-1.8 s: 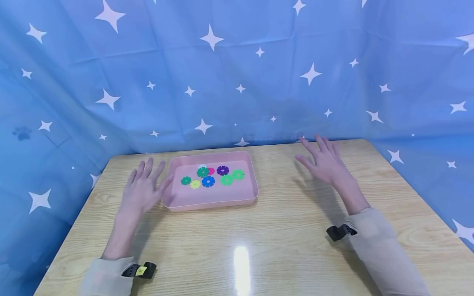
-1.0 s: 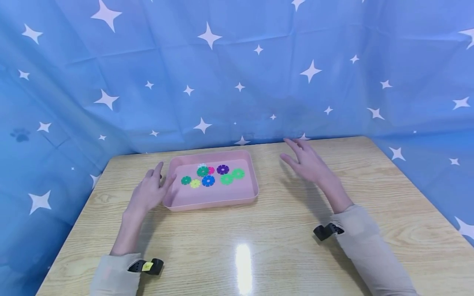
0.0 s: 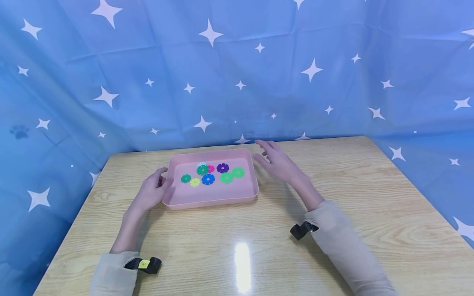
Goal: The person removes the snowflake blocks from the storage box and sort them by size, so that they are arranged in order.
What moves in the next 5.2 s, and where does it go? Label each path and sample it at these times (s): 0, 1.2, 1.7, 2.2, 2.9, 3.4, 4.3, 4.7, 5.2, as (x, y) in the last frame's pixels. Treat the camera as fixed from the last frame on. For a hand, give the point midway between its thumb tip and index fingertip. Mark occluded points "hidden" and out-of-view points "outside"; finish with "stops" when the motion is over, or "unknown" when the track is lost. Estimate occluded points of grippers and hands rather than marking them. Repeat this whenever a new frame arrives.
light green snowflake block: (238, 173) (238, 173) (234, 174) (231, 178) (233, 167) (245, 155) (266, 155) (267, 162) (266, 165)
right hand: (260, 148) (236, 162) (238, 170) (236, 180) (240, 165) (254, 154) (276, 155) (278, 161) (276, 164)

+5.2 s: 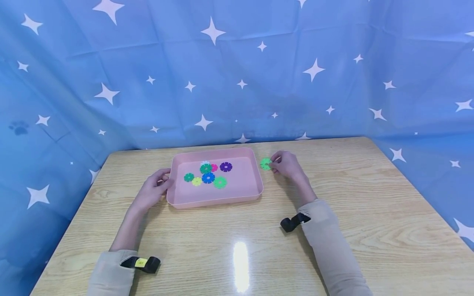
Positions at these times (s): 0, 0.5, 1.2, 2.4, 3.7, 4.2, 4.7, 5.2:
light green snowflake block: (220, 183) (220, 183) (220, 183) (220, 183) (220, 183) (222, 182) (225, 178) (231, 167)
right hand: (277, 163) (275, 164) (275, 157) (254, 155) (226, 182) (229, 181) (231, 178) (236, 170)

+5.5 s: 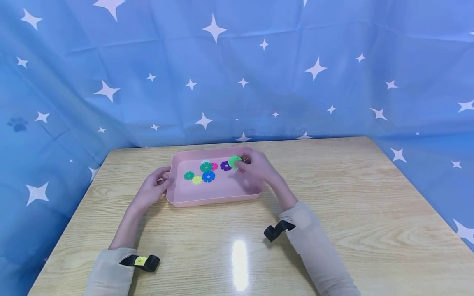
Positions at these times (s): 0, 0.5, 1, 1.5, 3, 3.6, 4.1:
light green snowflake block: (235, 162) (251, 153) (269, 154) (278, 160) (276, 163) stops
right hand: (241, 163) (256, 154) (275, 153) (286, 157) (287, 157) (277, 152) (263, 150)

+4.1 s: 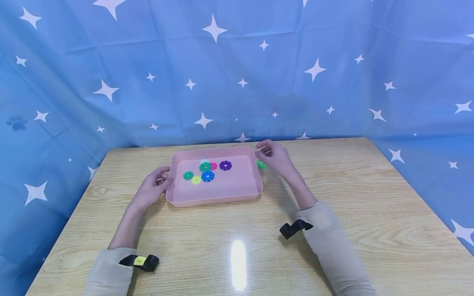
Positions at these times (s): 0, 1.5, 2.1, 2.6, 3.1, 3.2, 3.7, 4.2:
purple snowflake block: (225, 165) (225, 165) (225, 173) (228, 171) (232, 162) (235, 159) (251, 154) (268, 154)
right hand: (262, 150) (230, 163) (229, 173) (232, 172) (237, 163) (239, 160) (255, 155) (274, 155)

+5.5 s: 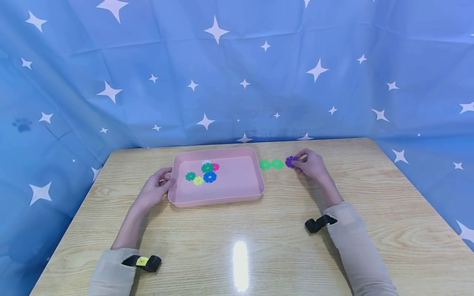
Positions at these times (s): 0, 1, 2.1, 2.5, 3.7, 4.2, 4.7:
right hand: (301, 161) (298, 160) (265, 156) (247, 162) (214, 178) (216, 181) (219, 175)

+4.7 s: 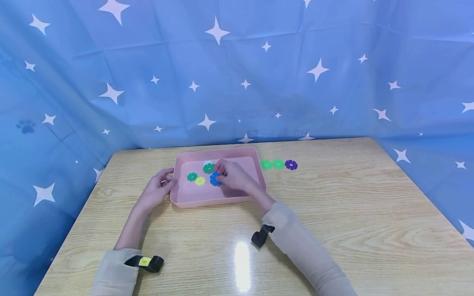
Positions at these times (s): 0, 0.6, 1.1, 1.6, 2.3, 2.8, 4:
blue snowflake block: (216, 179) (226, 169) (241, 162) (252, 159) (275, 158) (298, 161) (303, 165)
right hand: (221, 175) (233, 167) (248, 160) (258, 157) (282, 156) (305, 158) (311, 161)

